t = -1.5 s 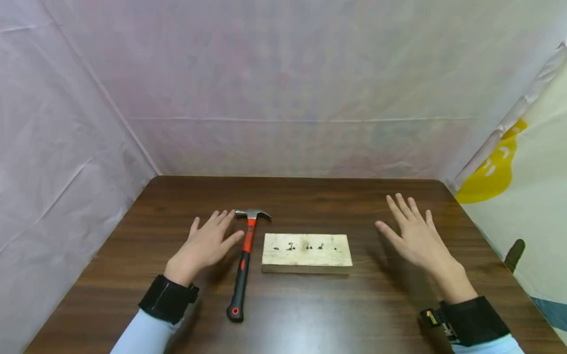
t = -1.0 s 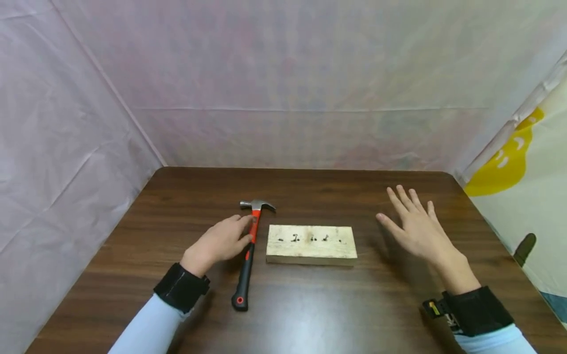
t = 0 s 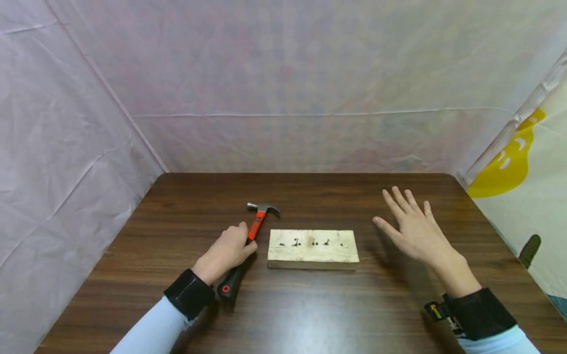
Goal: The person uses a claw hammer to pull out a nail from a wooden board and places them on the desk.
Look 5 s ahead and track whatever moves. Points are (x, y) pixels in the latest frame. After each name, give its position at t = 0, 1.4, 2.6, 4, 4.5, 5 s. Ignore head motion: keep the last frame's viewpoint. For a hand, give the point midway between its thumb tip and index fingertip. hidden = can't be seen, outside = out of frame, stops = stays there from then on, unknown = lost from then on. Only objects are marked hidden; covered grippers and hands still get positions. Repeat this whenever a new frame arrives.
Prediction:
red and black claw hammer: (247, 246) (276, 246) (293, 261) (293, 243) (288, 233) (286, 223)
left hand: (248, 241) (279, 240) (301, 259) (301, 241) (302, 234) (298, 227)

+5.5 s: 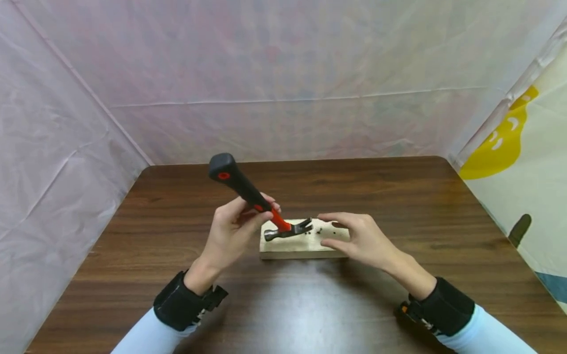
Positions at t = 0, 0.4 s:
red and black claw hammer: (262, 206) (254, 197)
left hand: (272, 209) (262, 201)

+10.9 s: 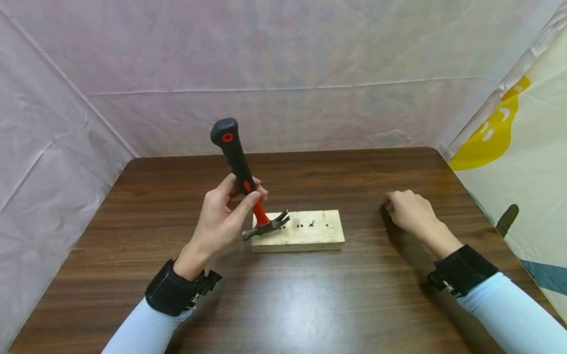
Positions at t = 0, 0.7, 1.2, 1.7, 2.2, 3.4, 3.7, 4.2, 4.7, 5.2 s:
red and black claw hammer: (247, 185) (252, 185) (256, 184) (263, 182) (273, 183) (301, 183) (302, 183) (299, 182) (289, 183) (280, 185)
left hand: (258, 189) (262, 190) (265, 186) (269, 180) (279, 180) (305, 182) (306, 181) (304, 181) (292, 182) (286, 184)
right hand: (385, 208) (331, 214) (325, 228) (327, 232) stops

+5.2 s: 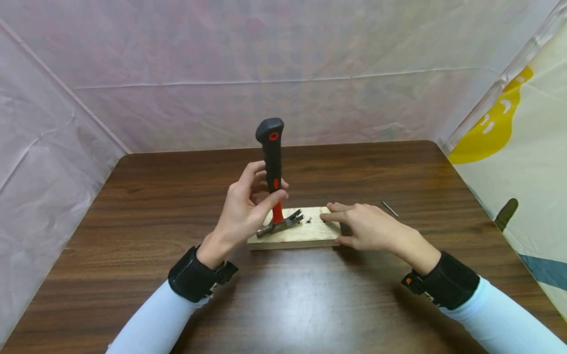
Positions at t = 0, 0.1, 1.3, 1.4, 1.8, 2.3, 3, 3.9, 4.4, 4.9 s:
red and black claw hammer: (275, 183) (273, 183) (258, 183) (256, 184) (251, 184) (248, 185) (245, 184) (252, 182) stops
metal nail: (298, 217) (298, 217) (296, 216) (296, 216) (295, 215) (295, 215) (294, 215) (303, 216) (307, 218) (309, 220)
left hand: (281, 182) (280, 182) (266, 182) (264, 181) (258, 182) (255, 183) (251, 182) (258, 179) stops
right hand: (326, 229) (326, 229) (326, 229) (325, 229) (326, 229) (322, 219) (316, 213) (308, 215) (306, 217) (306, 220)

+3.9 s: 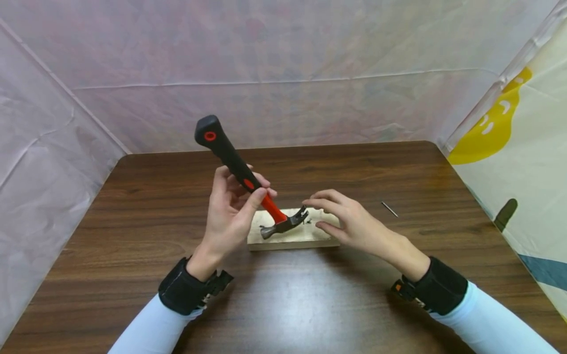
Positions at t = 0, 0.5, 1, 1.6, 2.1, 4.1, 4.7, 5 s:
metal nail: (302, 216) (306, 219) (308, 221) (312, 224) (314, 223) hidden hidden hidden
right hand: (308, 215) (305, 218) (306, 221) (305, 225) (307, 223) (367, 203) stops

